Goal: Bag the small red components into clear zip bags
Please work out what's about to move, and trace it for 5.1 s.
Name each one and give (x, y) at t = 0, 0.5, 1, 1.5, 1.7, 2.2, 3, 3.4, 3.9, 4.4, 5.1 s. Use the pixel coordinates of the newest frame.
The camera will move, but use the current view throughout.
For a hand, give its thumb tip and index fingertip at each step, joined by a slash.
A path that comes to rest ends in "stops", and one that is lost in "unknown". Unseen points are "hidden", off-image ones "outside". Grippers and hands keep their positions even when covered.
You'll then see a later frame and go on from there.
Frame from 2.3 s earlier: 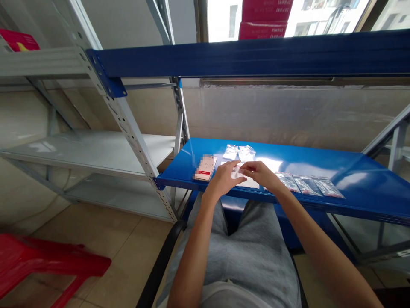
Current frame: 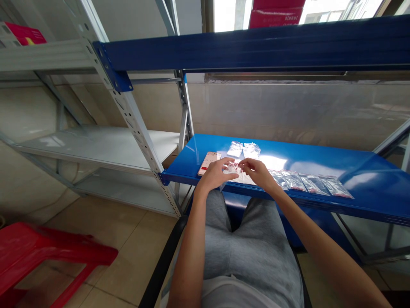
left hand: (238, 175)/(236, 161) (232, 171)/(226, 157) (234, 170)/(229, 160) (238, 172)/(233, 161) (238, 172)/(231, 162) (238, 172)/(231, 162) (247, 178)/(243, 162) (245, 175)/(239, 162) stops
right hand: (241, 166)/(238, 168) (232, 172)/(230, 174) (232, 163)/(233, 166) (238, 164)/(237, 166) (243, 169)/(241, 170) (244, 170)/(241, 171) (240, 165)/(240, 169) (247, 165)/(246, 167) (245, 169)/(242, 169) (243, 166)/(240, 168) (241, 163)/(240, 167)

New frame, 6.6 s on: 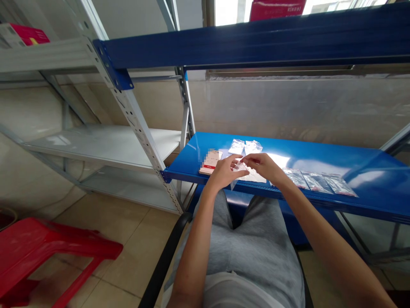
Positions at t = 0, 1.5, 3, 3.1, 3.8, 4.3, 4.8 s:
clear zip bag: (235, 175) (251, 170) (255, 165) (255, 164) (255, 165) (254, 168) (250, 170)
left hand: (249, 173)/(244, 158) (252, 163)/(250, 161) (249, 171)/(246, 165) (248, 175)/(246, 170) (249, 173)/(246, 173) (247, 176)/(246, 170) (244, 161)/(243, 163)
right hand: (243, 161)/(241, 165) (258, 158)/(258, 157) (263, 154)/(262, 159) (263, 153)/(263, 158) (263, 153)/(263, 158) (260, 155)/(262, 160) (255, 162)/(256, 166)

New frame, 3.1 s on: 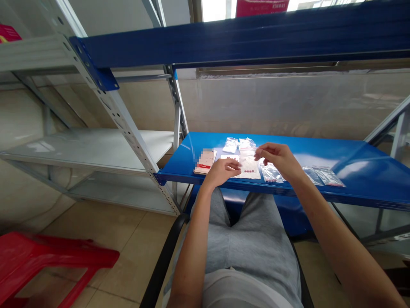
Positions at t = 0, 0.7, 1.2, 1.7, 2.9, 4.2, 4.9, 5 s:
clear zip bag: (249, 162) (249, 162) (248, 165) (244, 167) (243, 167) (245, 171) stops
left hand: (242, 173)/(241, 167) (243, 170)/(241, 171) (241, 174)/(241, 168) (238, 159)/(237, 162) (239, 159)/(238, 163) (245, 161)/(245, 164) stops
right hand: (256, 151)/(256, 155) (256, 150)/(257, 155) (253, 152)/(255, 157) (248, 160)/(249, 163) (246, 160)/(246, 162) (247, 163)/(247, 165) stops

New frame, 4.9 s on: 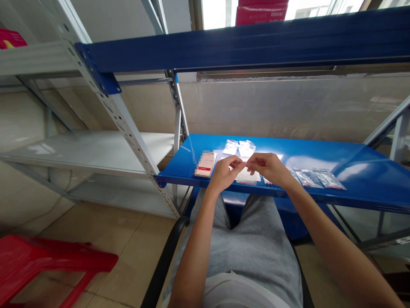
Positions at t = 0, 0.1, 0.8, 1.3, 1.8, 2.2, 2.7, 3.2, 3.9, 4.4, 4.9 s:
clear zip bag: (246, 173) (246, 173) (252, 166) (329, 170) (360, 173) (349, 179) stops
clear zip bag: hidden hidden hidden hidden hidden hidden (245, 147) (253, 146) (260, 158) (253, 166) (249, 168)
left hand: (246, 162)/(245, 168) (246, 162)/(245, 169) (247, 161)/(244, 161) (314, 169)/(309, 165) (341, 172)/(339, 162) (316, 165)/(317, 162) (245, 150)/(242, 147) (248, 148)/(249, 150) (240, 165)/(245, 162) (261, 173)/(254, 155) (259, 171)/(253, 156)
right hand: (246, 165)/(248, 168) (246, 165)/(247, 168) (260, 147)/(252, 154) (323, 174)/(327, 170) (361, 178)/(357, 175) (349, 172)/(345, 172) (257, 152)/(255, 148) (259, 145)/(261, 142) (264, 157)/(267, 160) (254, 166)/(261, 173) (252, 168)/(252, 175)

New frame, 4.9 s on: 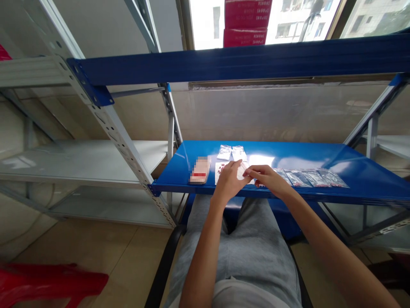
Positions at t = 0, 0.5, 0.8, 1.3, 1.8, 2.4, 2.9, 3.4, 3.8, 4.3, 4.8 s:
clear zip bag: (242, 172) (228, 173) (224, 173) (224, 176) (225, 175) (223, 180) (224, 180) (229, 181) (225, 181) stops
small red component: hidden hidden (240, 165) (239, 163) (230, 165) hidden hidden hidden hidden hidden hidden
small red component: hidden hidden hidden hidden hidden hidden hidden hidden hidden (235, 167) (245, 160)
left hand: (252, 175)/(245, 161) (236, 175)/(231, 165) (231, 177)/(226, 166) (233, 179)/(228, 166) (237, 176)/(230, 164) (235, 176)/(225, 168) (238, 177)/(229, 169) (242, 181)/(237, 170) (238, 179)/(231, 168) stops
right hand: (245, 172)/(245, 179) (244, 165)/(244, 166) (241, 164)/(238, 164) (240, 162)/(239, 165) (233, 164)/(231, 168) (238, 166)/(237, 167) (243, 164)/(244, 167) (235, 172)/(236, 178) (242, 168)/(240, 168) (237, 168)/(234, 168) (245, 159)/(246, 161)

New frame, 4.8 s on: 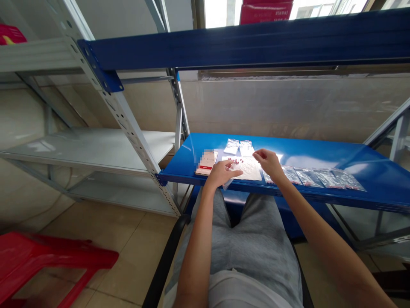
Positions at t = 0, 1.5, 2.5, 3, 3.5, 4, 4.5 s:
small red component: hidden hidden hidden hidden hidden (242, 160) (251, 157)
right hand: (254, 153)/(254, 156) (245, 161)/(242, 161) (238, 165)/(239, 171) (238, 165)/(241, 173) (247, 158)/(246, 159) (243, 158)/(241, 159) (251, 156)/(253, 160)

